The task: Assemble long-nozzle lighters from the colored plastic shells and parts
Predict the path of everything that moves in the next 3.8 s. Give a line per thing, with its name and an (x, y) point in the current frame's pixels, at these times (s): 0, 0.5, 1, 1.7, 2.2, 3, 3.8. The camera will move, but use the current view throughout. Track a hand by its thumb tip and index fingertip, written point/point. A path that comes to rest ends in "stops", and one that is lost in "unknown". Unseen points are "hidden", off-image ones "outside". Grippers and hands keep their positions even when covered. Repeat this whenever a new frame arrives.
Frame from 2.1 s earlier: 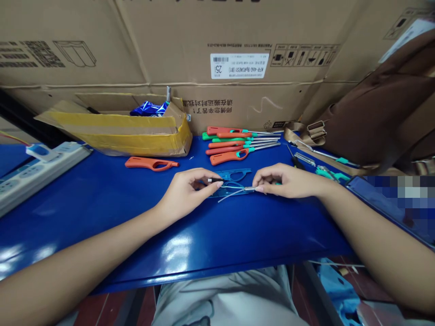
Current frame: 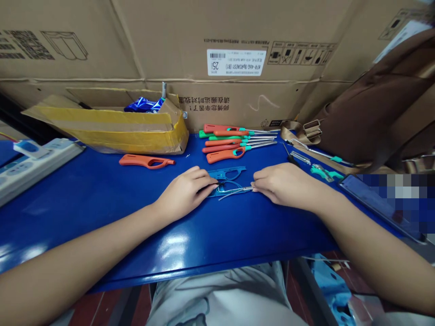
metal lighter nozzle with wires and igniter: (246, 188) (245, 190) (244, 193) (243, 194) (240, 194) (234, 196) (233, 196)
left hand: (218, 187)/(221, 185) (218, 189)/(220, 186) (219, 191)/(223, 187) (219, 192)/(224, 188) (217, 192)/(224, 188) (217, 193)/(224, 188) (219, 197)/(226, 186)
right hand: (256, 187)/(264, 194) (248, 192)/(248, 192) (243, 194)/(247, 193) (243, 198)/(248, 193) (241, 197)/(237, 186) (236, 200)/(238, 205) (231, 191)/(222, 190)

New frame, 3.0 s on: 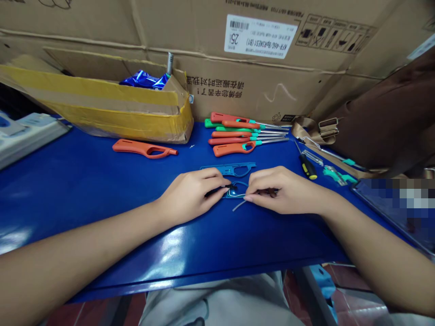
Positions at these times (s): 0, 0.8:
right hand: (248, 200)/(249, 206) (241, 189)/(231, 188)

